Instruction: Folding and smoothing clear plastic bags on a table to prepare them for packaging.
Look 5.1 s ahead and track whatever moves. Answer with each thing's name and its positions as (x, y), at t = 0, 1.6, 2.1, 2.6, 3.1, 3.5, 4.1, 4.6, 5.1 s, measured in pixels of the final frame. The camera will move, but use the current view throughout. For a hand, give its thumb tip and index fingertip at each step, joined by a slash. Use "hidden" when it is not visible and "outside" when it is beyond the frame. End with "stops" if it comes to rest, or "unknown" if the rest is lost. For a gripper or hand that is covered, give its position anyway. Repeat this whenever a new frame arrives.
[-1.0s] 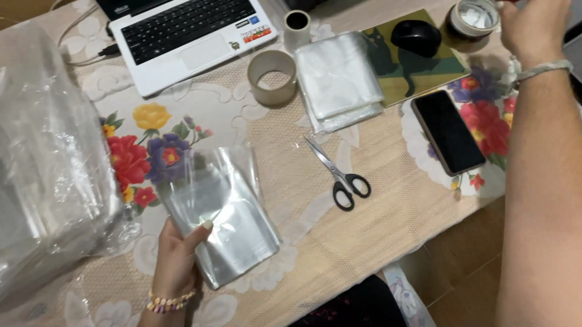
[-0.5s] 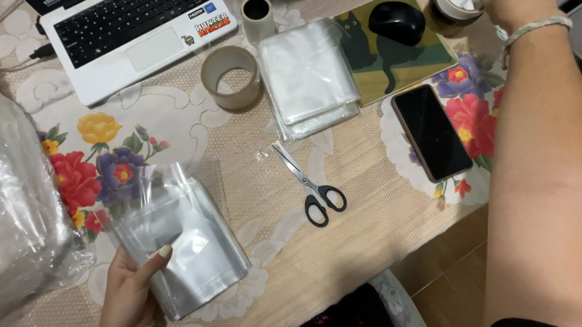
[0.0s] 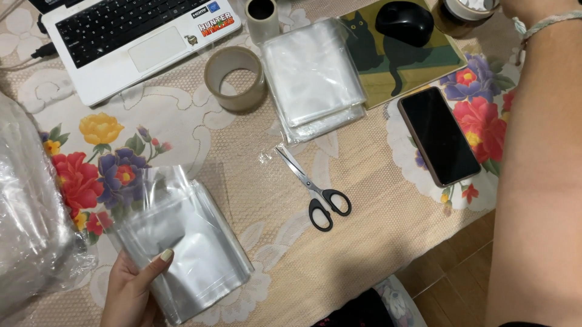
stack of clear plastic bags: (186, 249) (188, 251) (200, 237) (193, 232) (182, 240) (194, 228) (179, 226) (190, 225) (193, 227)
single clear plastic bag: hidden hidden hidden hidden hidden hidden hidden (190, 172) (212, 168)
left hand: (170, 252)/(157, 232) (168, 254)/(159, 232) (176, 246)/(165, 224) (166, 245)/(154, 223) (155, 254)/(135, 229) (145, 240)/(144, 221) (152, 242)/(145, 222) (147, 245)/(150, 222) (162, 246)/(157, 220)
right hand: (501, 20)/(514, 8) outside (322, 142)/(310, 139) (213, 231)/(224, 185) (170, 250)/(177, 221) (208, 206)/(202, 196) (181, 204)/(183, 192) (198, 187)/(199, 191) (226, 168)/(223, 175)

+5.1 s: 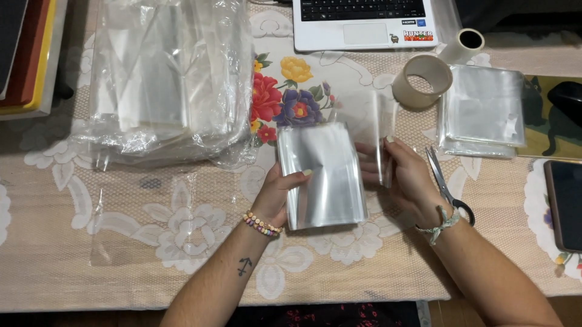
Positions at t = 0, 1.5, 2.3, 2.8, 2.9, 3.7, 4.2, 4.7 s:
stack of clear plastic bags: (321, 175) (323, 189) (323, 189) (323, 189) (323, 189) (320, 180) (320, 177) (312, 196)
single clear plastic bag: (362, 138) (321, 166) (236, 210) stops
left hand: (310, 174)/(302, 155) (309, 171)/(303, 158) (145, 193)/(137, 178) (283, 169)/(265, 146) (282, 164)/(268, 145) (300, 168)/(292, 160) (307, 166)/(304, 159) (289, 182)/(289, 162)
right hand: (387, 141)/(377, 146) (343, 180)/(334, 180) (354, 170)/(349, 166) (375, 195)/(383, 183) (372, 193)/(379, 181) (353, 204)/(355, 176) (346, 195)/(348, 166) (342, 182)/(320, 177)

